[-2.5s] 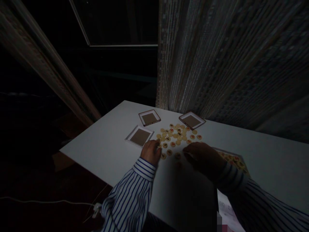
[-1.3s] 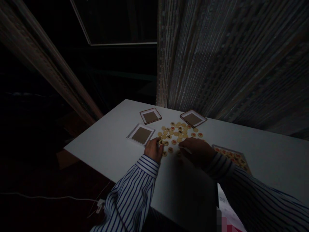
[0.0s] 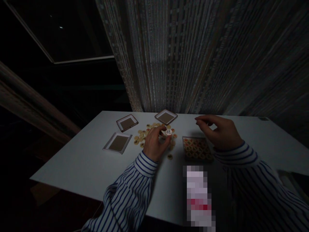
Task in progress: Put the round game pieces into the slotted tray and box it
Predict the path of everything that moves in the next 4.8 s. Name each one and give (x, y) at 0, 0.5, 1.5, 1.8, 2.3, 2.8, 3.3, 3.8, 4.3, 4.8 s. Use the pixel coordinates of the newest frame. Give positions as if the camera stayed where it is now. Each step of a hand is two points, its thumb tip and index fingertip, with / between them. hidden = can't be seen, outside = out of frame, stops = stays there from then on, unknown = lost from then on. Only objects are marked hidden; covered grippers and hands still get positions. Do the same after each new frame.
round cream game piece with dark character: (168, 132) (190, 124) (200, 126) (201, 125) (198, 126) (198, 125) (198, 125) (198, 128) (200, 132) hidden
left hand: (169, 136)/(166, 129) (190, 128)/(188, 120) (201, 129)/(201, 123) (200, 131)/(200, 124) (199, 127)/(198, 126) (197, 125)/(196, 125) (196, 124)/(195, 124) (196, 126)/(195, 125) (191, 128)/(190, 126) (187, 129)/(187, 126)
right hand: (198, 122)/(195, 121) (207, 119)/(203, 119) (203, 123)/(200, 126) (203, 124)/(200, 126) (201, 125)/(198, 127) (201, 128)/(196, 125) (199, 129)/(196, 123) (199, 130)/(197, 127) (201, 134)/(198, 131) (202, 140)/(199, 138)

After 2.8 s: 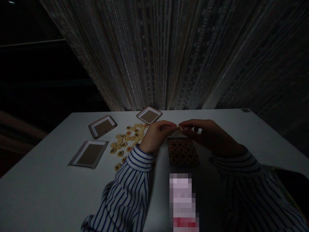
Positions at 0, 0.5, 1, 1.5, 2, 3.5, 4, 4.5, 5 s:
round cream game piece with dark character: (180, 128) (180, 128) (181, 130) (184, 133) hidden hidden hidden hidden hidden
left hand: (178, 128)/(178, 128) (178, 127)/(177, 126) (178, 129)/(177, 127) (173, 131)/(173, 127) (169, 132)/(170, 128) (168, 134)/(169, 130) stops
right hand: (183, 132)/(178, 128) (181, 133)/(177, 126) (182, 134)/(179, 129) (184, 137)/(182, 133) (187, 142)/(184, 139) (186, 144)/(186, 145) stops

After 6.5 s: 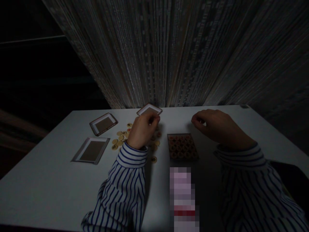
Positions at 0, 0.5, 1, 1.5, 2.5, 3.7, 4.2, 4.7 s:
round cream game piece with dark character: hidden hidden hidden hidden hidden (118, 133) (122, 130) (139, 122)
left hand: (159, 119)/(160, 120) (144, 115)/(146, 115) (105, 130)/(108, 130) (90, 142)/(93, 143) (123, 143)/(125, 137) (119, 137)/(119, 130) (124, 134)/(124, 126) (139, 126)/(138, 118)
right hand: (194, 120)/(194, 122) (194, 121)/(191, 123) (178, 128)/(176, 128) (160, 134)/(160, 135) (147, 137)/(150, 140) (155, 134)/(156, 136) (171, 131)/(170, 133) (182, 130)/(181, 131)

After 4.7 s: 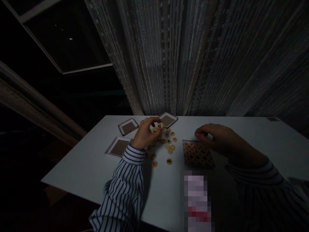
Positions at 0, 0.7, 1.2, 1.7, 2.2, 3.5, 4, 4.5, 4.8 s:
round cream game piece with dark character: (161, 126) (184, 126) (186, 129) (190, 130) (191, 129) stops
left hand: (160, 129)/(160, 122) (184, 129)/(187, 120) (187, 131)/(190, 123) (189, 136)/(195, 127) (190, 136)/(195, 127) (189, 131)/(192, 127) (191, 132)/(192, 126) (190, 129)/(190, 125) (191, 129)/(191, 125)
right hand: (197, 135)/(196, 136) (204, 132)/(203, 134) (197, 127)/(197, 129) (193, 129)/(194, 130) (192, 131)/(194, 130) (197, 130)/(195, 130) (197, 128)/(193, 128) (196, 131)/(191, 127) (196, 132)/(192, 128)

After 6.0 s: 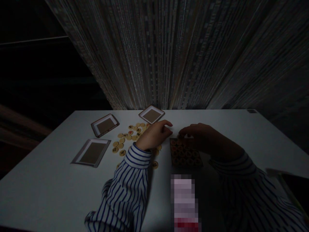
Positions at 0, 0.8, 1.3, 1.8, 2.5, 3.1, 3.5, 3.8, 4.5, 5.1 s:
left hand: (172, 132)/(173, 128) (169, 133)/(171, 129) (168, 133)/(170, 129) (168, 133)/(170, 129) (169, 133)/(169, 129) (169, 133)/(170, 129) (168, 132)/(169, 128) (162, 127)/(164, 124) (149, 126)/(150, 127) (133, 142)/(135, 141)
right hand: (183, 140)/(180, 137) (182, 143)/(182, 143) (181, 145)/(182, 144) (183, 144)/(182, 145) (183, 144)/(183, 145) (183, 144)/(183, 146) (185, 142)/(182, 142) (189, 135)/(186, 136) (193, 135)/(188, 134) (183, 138)/(179, 135)

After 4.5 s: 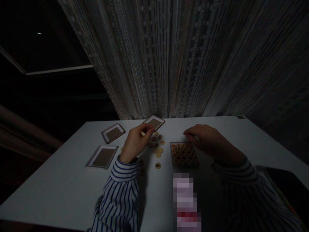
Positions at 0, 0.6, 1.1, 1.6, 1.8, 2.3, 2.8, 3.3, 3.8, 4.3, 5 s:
round cream game piece with dark character: (158, 166) (158, 166) (158, 166) (158, 165) (158, 163) (158, 156) (167, 137) (172, 133) (171, 135) (173, 135) (172, 131)
left hand: (153, 129)/(154, 130) (142, 142)/(143, 142) (159, 167)/(160, 159) (158, 168)/(160, 161) (158, 165)/(159, 159) (159, 159)/(158, 153) (167, 141)/(167, 133) (173, 137)/(172, 128) stops
right hand: (187, 135)/(184, 136) (179, 138)/(177, 137) (174, 146)/(174, 147) (177, 146)/(175, 146) (177, 146)/(176, 147) (180, 143)/(177, 142) (185, 139)/(182, 138) (185, 133)/(184, 135) (176, 132)/(177, 134) (174, 133)/(175, 135) (174, 130)/(175, 131)

